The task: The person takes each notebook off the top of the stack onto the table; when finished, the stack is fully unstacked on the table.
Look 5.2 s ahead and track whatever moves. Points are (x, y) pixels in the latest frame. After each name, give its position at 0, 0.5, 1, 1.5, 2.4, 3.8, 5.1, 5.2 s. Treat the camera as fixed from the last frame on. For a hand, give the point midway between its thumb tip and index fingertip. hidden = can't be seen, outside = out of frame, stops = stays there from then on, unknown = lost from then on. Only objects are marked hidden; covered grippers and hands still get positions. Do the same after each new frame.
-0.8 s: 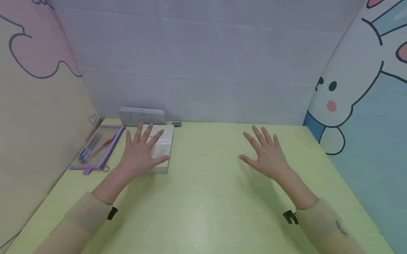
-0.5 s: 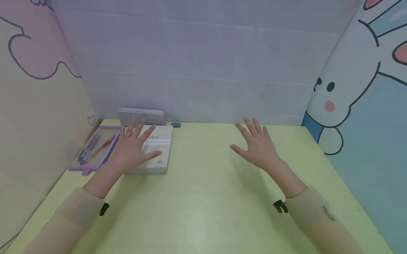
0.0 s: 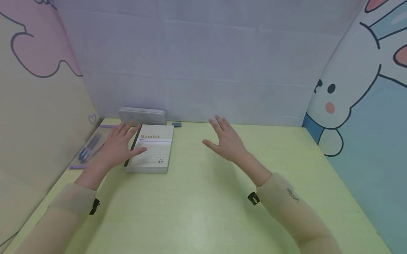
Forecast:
beige Gambit notebook with black spine: (152, 146) (152, 146) (152, 146) (152, 146) (163, 137) (194, 148) stops
left hand: (141, 137) (137, 142) (135, 146) (135, 146) (145, 136) (179, 151) (155, 142) (151, 142)
right hand: (206, 130) (180, 140) (166, 150) unknown

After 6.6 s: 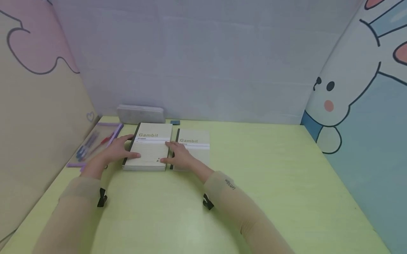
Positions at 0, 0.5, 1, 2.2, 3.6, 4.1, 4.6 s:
beige Gambit notebook with black spine: (150, 144) (153, 143) (161, 136) (222, 131) (232, 151) stops
left hand: (136, 145) (137, 142) (145, 136) (205, 131) (217, 151) (212, 147) (187, 139)
right hand: (162, 151) (164, 150) (175, 139) (236, 134) (243, 153) (240, 144) (224, 134)

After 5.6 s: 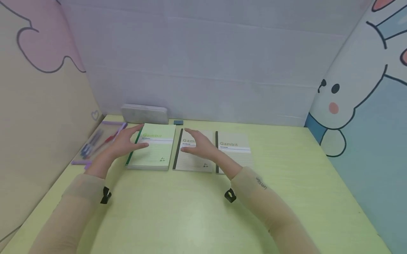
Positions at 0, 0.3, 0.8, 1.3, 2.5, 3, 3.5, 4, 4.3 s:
green Gambit notebook: (153, 145) (153, 145) (154, 145) (154, 145) (161, 140) (170, 133) (188, 124) (219, 119) (238, 119)
left hand: (144, 135) (141, 138) (139, 142) (139, 143) (144, 136) (153, 131) (170, 123) (199, 119) (218, 119)
right hand: (182, 139) (174, 144) (167, 150) (166, 152) (176, 146) (185, 137) (204, 127) (236, 122) (253, 124)

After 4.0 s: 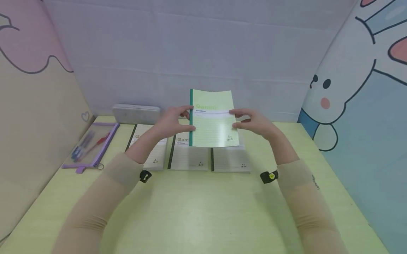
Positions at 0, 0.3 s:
green Gambit notebook: (213, 118) (231, 117)
left hand: (193, 118) (212, 118)
right hand: (230, 120) (247, 121)

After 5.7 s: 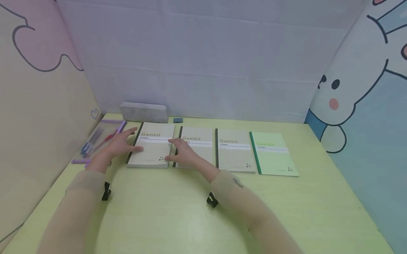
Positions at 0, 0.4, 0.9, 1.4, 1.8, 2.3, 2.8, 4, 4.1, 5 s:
beige Gambit notebook with black spine: (153, 143) (152, 143) (152, 143) (153, 140) (153, 138) (150, 144) (145, 169) (136, 201) stops
left hand: (139, 138) (140, 140) (140, 140) (139, 136) (137, 130) (135, 133) (133, 155) (127, 187) (127, 186) (134, 145)
right hand: (165, 149) (164, 150) (165, 150) (165, 147) (168, 143) (164, 145) (163, 165) (156, 194) (156, 193) (163, 155)

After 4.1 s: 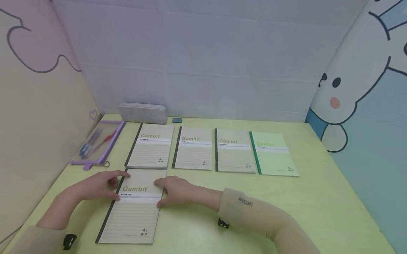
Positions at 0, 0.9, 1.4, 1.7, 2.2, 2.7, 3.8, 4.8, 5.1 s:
beige Gambit notebook with black spine: (151, 145) (151, 145) (151, 146) (151, 146) (151, 146) (153, 140) (166, 134) (178, 166) (183, 184)
left hand: (125, 188) (132, 146) (136, 143) (137, 143) (137, 142) (137, 133) (153, 127) (168, 159) (172, 175)
right hand: (154, 195) (162, 156) (163, 154) (163, 154) (164, 154) (166, 148) (184, 131) (202, 165) (205, 182)

